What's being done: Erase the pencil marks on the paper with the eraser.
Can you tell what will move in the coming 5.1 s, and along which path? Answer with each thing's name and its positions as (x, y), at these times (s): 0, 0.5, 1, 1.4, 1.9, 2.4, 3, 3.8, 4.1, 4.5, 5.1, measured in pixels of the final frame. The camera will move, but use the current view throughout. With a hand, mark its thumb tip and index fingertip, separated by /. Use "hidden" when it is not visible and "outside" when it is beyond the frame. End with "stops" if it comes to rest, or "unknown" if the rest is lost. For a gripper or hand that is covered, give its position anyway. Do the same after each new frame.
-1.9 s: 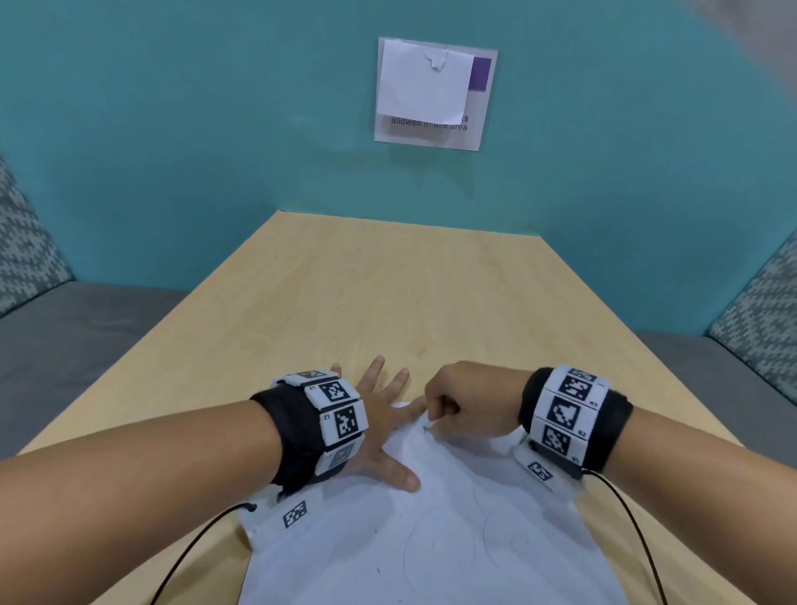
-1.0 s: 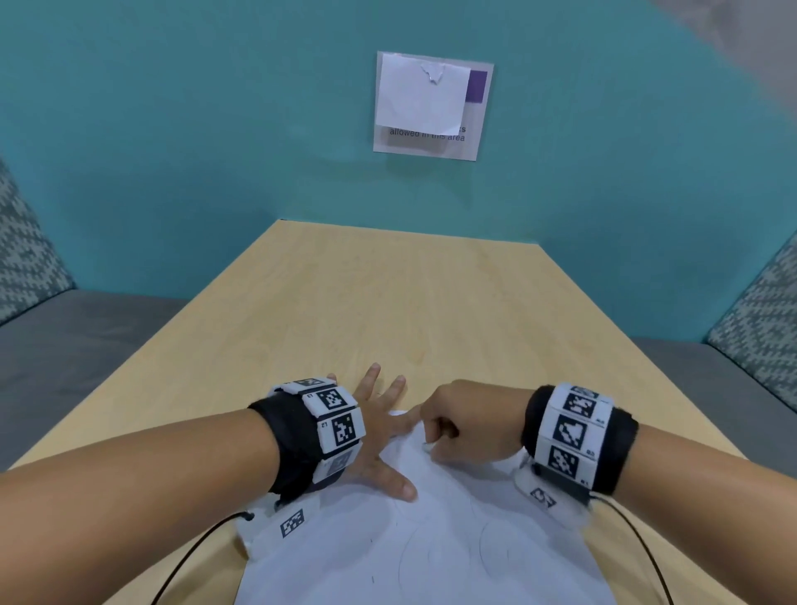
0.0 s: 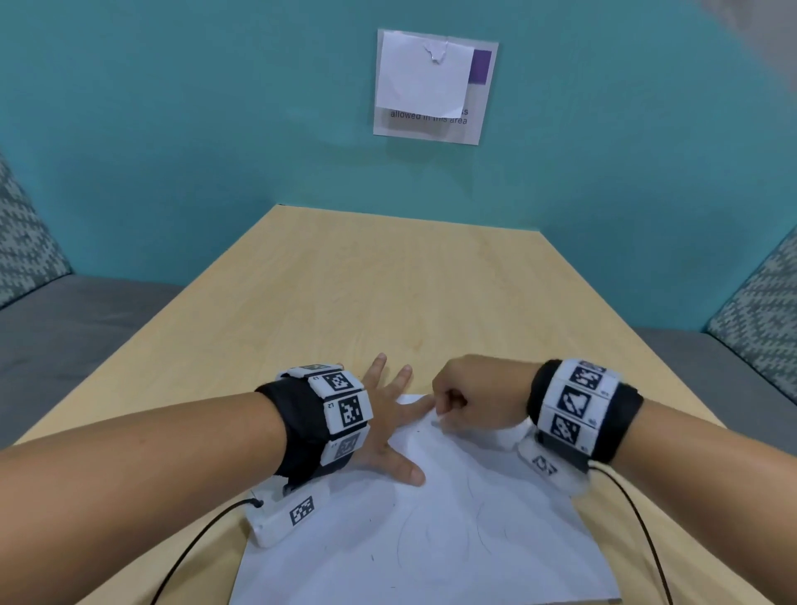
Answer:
small white eraser: (437, 422) (431, 439) (416, 463) (398, 463) (405, 477) (426, 448) (442, 429) (427, 485) (432, 473) (443, 454) (436, 463)
white sheet of paper with pencil marks: (416, 489) (414, 488) (415, 479) (415, 479) (418, 477) (417, 470) (415, 472) (412, 470) stops
left hand: (422, 481)/(437, 394) (421, 482)/(439, 394) (392, 504)/(415, 403) (393, 504)/(421, 408) (394, 499)/(419, 398) (393, 497)/(410, 391) (419, 503)/(446, 402) (419, 512)/(447, 416) (417, 511)/(450, 418) (416, 512)/(447, 403) (415, 509)/(445, 406)
right hand: (439, 422)/(452, 422) (433, 438)/(447, 436) (421, 463)/(434, 464) (407, 456)/(418, 460) (408, 470)/(417, 469) (431, 448)/(442, 449) (446, 426)/(451, 425) (436, 486)/(445, 486) (440, 468)/(444, 469) (447, 448)/(460, 453) (443, 455)/(451, 459)

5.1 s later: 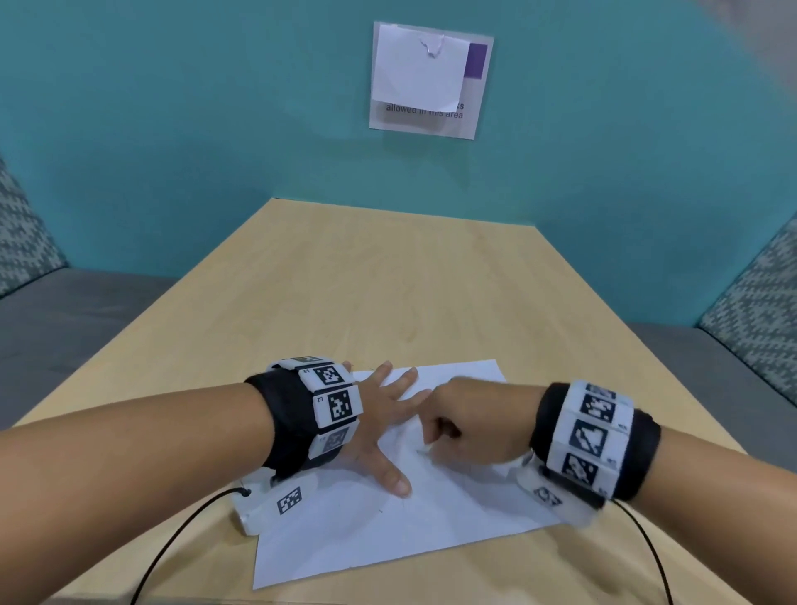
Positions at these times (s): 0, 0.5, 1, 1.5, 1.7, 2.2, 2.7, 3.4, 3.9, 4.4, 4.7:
small white eraser: (427, 449) (431, 434) (413, 477) (420, 442) (411, 496) (419, 495) (446, 431) (429, 504) (450, 438) (440, 487) (443, 482)
white sheet of paper with pencil marks: (401, 452) (398, 445) (399, 443) (400, 441) stops
left hand: (406, 494)/(437, 395) (403, 485)/(431, 382) (385, 517)/(422, 408) (386, 518)/(427, 405) (384, 514)/(418, 402) (382, 514)/(415, 402) (400, 514)/(433, 406) (402, 521)/(439, 407) (399, 524)/(437, 408) (421, 520)/(450, 413) (415, 523)/(453, 411)
right hand: (433, 442)/(442, 446) (435, 433)/(446, 435) (420, 466)/(424, 466) (427, 440)/(430, 441) (421, 490)/(426, 491) (426, 492)/(431, 491) (451, 428)/(458, 425) (432, 496)/(442, 495) (454, 438)/(462, 436) (447, 483)/(452, 479) (449, 473)/(449, 472)

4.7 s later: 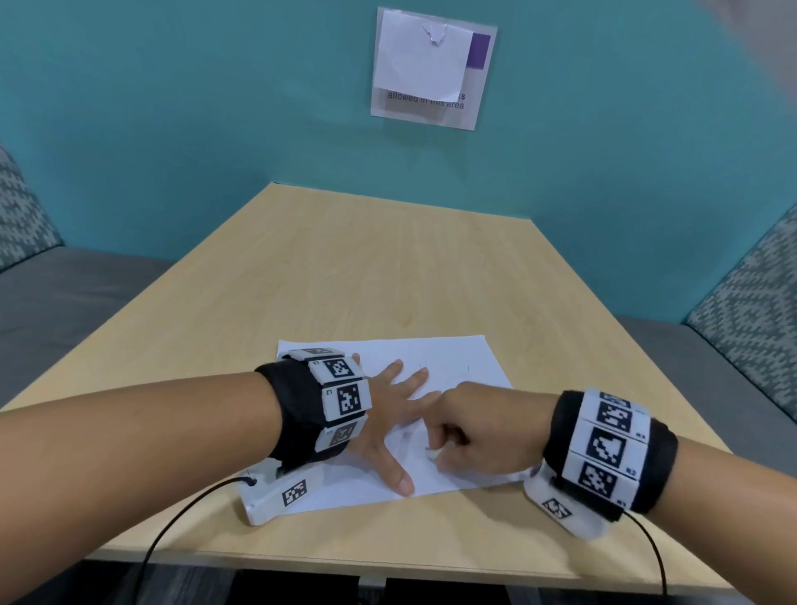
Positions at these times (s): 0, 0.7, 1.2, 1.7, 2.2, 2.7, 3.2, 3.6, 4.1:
small white eraser: (433, 454) (443, 446) (446, 430) (449, 428) (439, 478) (460, 385) (426, 384) (408, 398) (409, 400)
white sheet of paper with pencil marks: (394, 413) (394, 412) (394, 414) (394, 415) (390, 416) (365, 449) stops
left hand: (406, 492)/(445, 391) (417, 492)/(454, 398) (416, 494)/(456, 399) (414, 494)/(454, 397) (408, 498)/(447, 396) (387, 521)/(426, 414) (405, 438)/(423, 367) (407, 435)/(422, 371) (406, 437)/(420, 375)
right hand: (439, 447)/(440, 446) (446, 444)/(450, 447) (450, 427)/(451, 429) (453, 428)/(452, 425) (446, 467)/(451, 469) (462, 386)/(465, 382) (429, 382)/(436, 382) (414, 396)/(425, 396) (414, 400)/(424, 398)

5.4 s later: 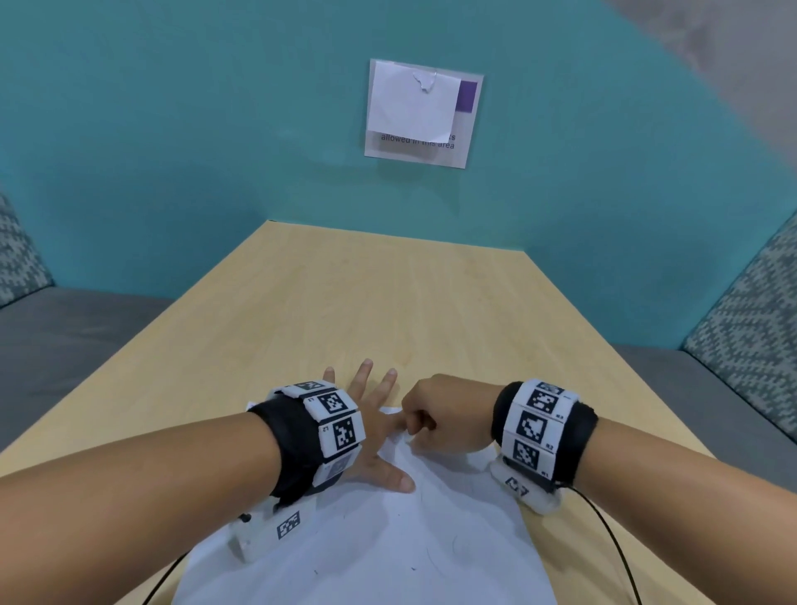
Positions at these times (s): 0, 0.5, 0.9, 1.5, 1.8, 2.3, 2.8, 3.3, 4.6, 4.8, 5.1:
small white eraser: (408, 438) (414, 435) (416, 466) (443, 416) (441, 419) (427, 469) (444, 447) (454, 444) (458, 441) (438, 493) (428, 491)
left hand: (408, 488)/(420, 409) (408, 488)/(421, 405) (409, 490)/(424, 405) (409, 492)/(417, 407) (430, 488)/(435, 405) (427, 502)/(439, 417) (426, 500)/(437, 403) (446, 496)/(456, 407) (421, 519)/(438, 422) (422, 525)/(442, 422) (422, 518)/(446, 423)
right hand: (416, 437)/(423, 435) (419, 435)/(427, 433) (423, 464)/(433, 459) (442, 419)/(448, 416) (444, 418)/(450, 413) (437, 464)/(440, 462) (450, 441)/(456, 440) (456, 445)/(459, 442) (464, 434)/(468, 433) (449, 489)/(456, 488) (438, 485)/(440, 483)

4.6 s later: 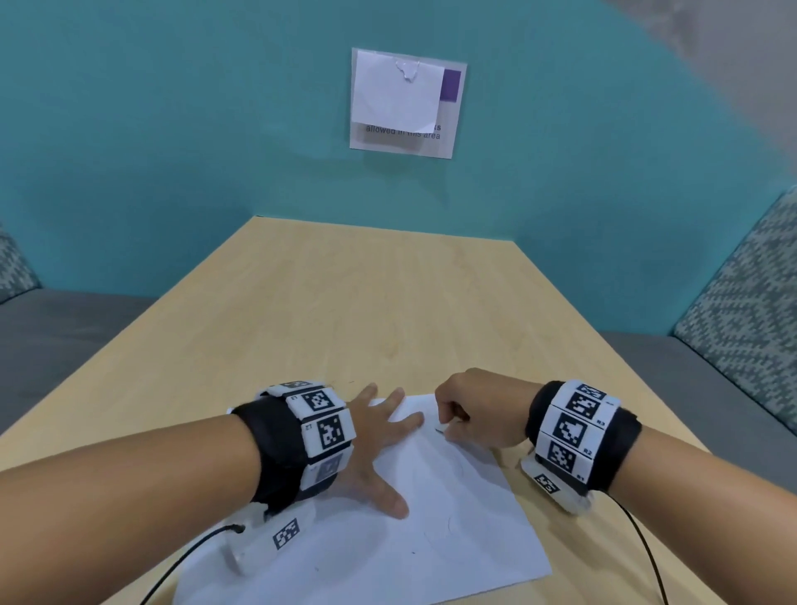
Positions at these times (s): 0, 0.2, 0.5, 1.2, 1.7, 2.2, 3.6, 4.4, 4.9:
small white eraser: (442, 429) (422, 480) (412, 478) (425, 446) (413, 491) (442, 427) (433, 478) (447, 465) (454, 456)
left hand: (405, 507)/(423, 411) (406, 512)/(426, 411) (406, 505)/(431, 412) (405, 507)/(429, 408) (403, 504)/(423, 407) (402, 502)/(420, 403) (430, 509)/(453, 417) (431, 508)/(450, 404) (429, 506)/(443, 402)
right hand: (448, 422)/(452, 421) (432, 476)/(439, 475) (420, 472)/(424, 470) (427, 446)/(431, 443) (421, 483)/(430, 480) (448, 428)/(457, 423) (436, 475)/(437, 470) (450, 459)/(452, 455) (458, 457)/(460, 451)

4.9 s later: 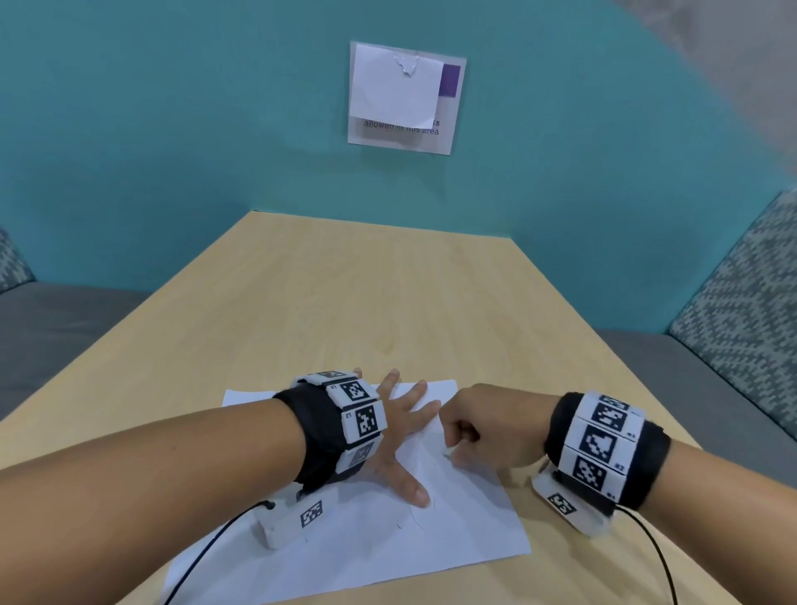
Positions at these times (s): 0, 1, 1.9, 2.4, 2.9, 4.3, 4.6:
small white eraser: (448, 452) (419, 497) (410, 521) (436, 470) (441, 473) (422, 507) (432, 500)
left hand: (423, 502)/(438, 398) (400, 540)/(437, 429) (401, 537)/(432, 423) (398, 534)/(429, 416) (401, 530)/(426, 412) (418, 540)/(450, 465) (418, 542)/(462, 441)
right hand: (452, 453)/(454, 447) (428, 492)/(431, 493) (422, 513)/(430, 517) (440, 471)/(447, 467) (447, 475)/(453, 472) (428, 503)/(425, 497) (441, 496)/(440, 493)

